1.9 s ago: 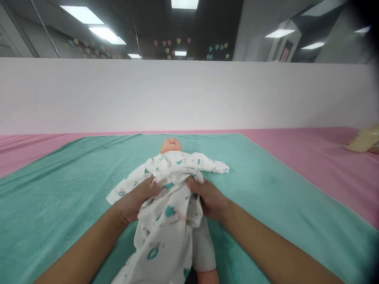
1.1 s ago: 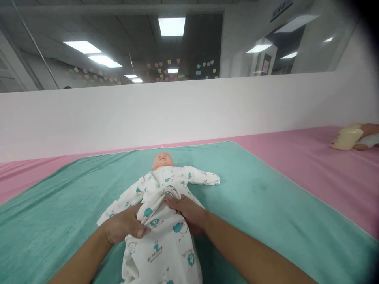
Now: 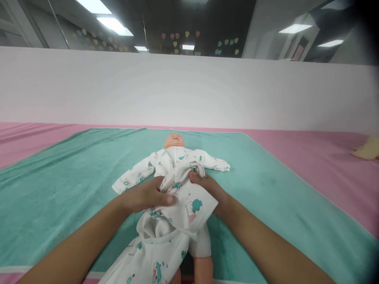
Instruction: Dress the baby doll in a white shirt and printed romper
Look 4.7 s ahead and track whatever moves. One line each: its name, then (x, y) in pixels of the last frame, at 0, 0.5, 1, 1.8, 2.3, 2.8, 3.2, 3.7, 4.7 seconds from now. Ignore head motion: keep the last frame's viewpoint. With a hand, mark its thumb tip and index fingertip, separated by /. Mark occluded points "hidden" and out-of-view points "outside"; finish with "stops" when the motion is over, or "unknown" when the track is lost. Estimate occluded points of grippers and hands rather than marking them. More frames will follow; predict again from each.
white printed baby pants: (169, 225) (162, 238) (161, 239) outside outside outside (218, 249) (196, 259) (205, 274)
baby doll: (176, 159) (176, 159) (176, 159) (176, 159) (178, 188) (179, 190) (179, 190) (192, 187) (192, 187)
left hand: (175, 198)/(182, 194) (173, 183)/(182, 183) (171, 182)/(182, 172) unknown
right hand: (188, 172)/(178, 174) (177, 207)/(172, 198) (186, 191)/(177, 189) outside unknown

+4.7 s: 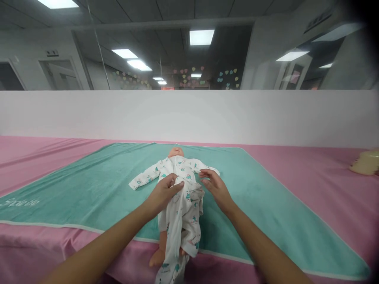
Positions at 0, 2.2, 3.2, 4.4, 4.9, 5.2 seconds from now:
white printed baby pants: (181, 221) (174, 210) (172, 216) (173, 214) (175, 214) (176, 211)
left hand: (185, 181)/(180, 187) (182, 181)/(179, 185) (177, 178)/(178, 179) (172, 180)/(179, 178) (176, 185)/(181, 185) (175, 186)/(180, 185)
right hand: (202, 181)/(199, 172) (177, 187)/(174, 185) (177, 186)/(174, 180) (179, 180)/(174, 177) (179, 184)/(174, 184) (180, 179)/(173, 180)

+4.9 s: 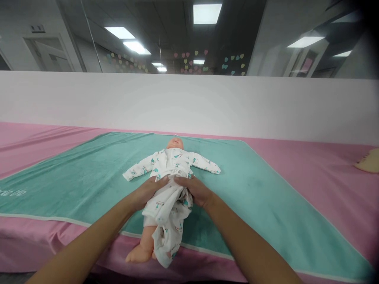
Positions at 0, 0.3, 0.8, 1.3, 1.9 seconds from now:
left hand: (171, 181)/(177, 181) (170, 182)/(176, 181) (178, 195)/(183, 180) (171, 182)/(176, 176) (163, 187)/(170, 178)
right hand: (174, 180)/(169, 180) (176, 175)/(169, 175) (180, 185)/(173, 175) (176, 185)/(168, 176) (170, 194)/(164, 182)

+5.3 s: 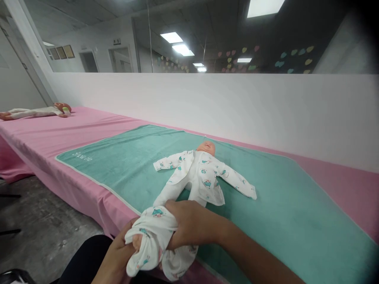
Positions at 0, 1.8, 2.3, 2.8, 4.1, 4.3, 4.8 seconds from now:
white printed baby pants: (159, 241) (172, 227) (172, 227) (172, 227) (172, 227) (172, 227) (168, 240)
white printed baby shirt: (200, 174) (200, 174) (200, 174) (200, 174) (198, 168) (198, 164) (198, 164)
left hand: (146, 237)/(150, 221) (159, 185)/(156, 195) (159, 186)/(158, 196) (161, 186)/(160, 196) (161, 162)/(161, 161) (174, 175)/(177, 172) (164, 233)/(168, 231)

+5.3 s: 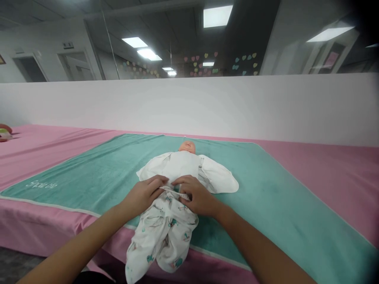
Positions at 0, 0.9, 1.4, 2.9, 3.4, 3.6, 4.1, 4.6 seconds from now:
white printed baby pants: (163, 230) (175, 204) (178, 207) (177, 206) (176, 203) (178, 204) stops
baby doll: (182, 170) (182, 170) (182, 170) (176, 164) (175, 162) (177, 162) (181, 161) (181, 161)
left hand: (164, 188)/(167, 188) (174, 158)/(170, 162) (166, 169)/(167, 168) (163, 176)/(167, 175) (166, 171)/(172, 169) (166, 172)/(172, 169) (171, 168)/(168, 169) (173, 165)/(170, 164)
right hand: (180, 199)/(186, 200) (190, 160)/(193, 163) (195, 160)/(198, 164) (197, 165)/(199, 171) unknown

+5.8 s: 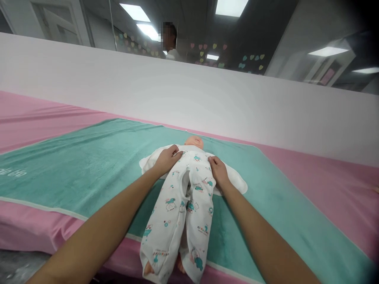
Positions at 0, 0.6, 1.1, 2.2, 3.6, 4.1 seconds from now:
right hand: (210, 157)/(209, 164) (210, 163)/(209, 170) (210, 163)/(212, 171) (209, 162)/(211, 170) (207, 168)/(205, 170) (210, 175)/(203, 164)

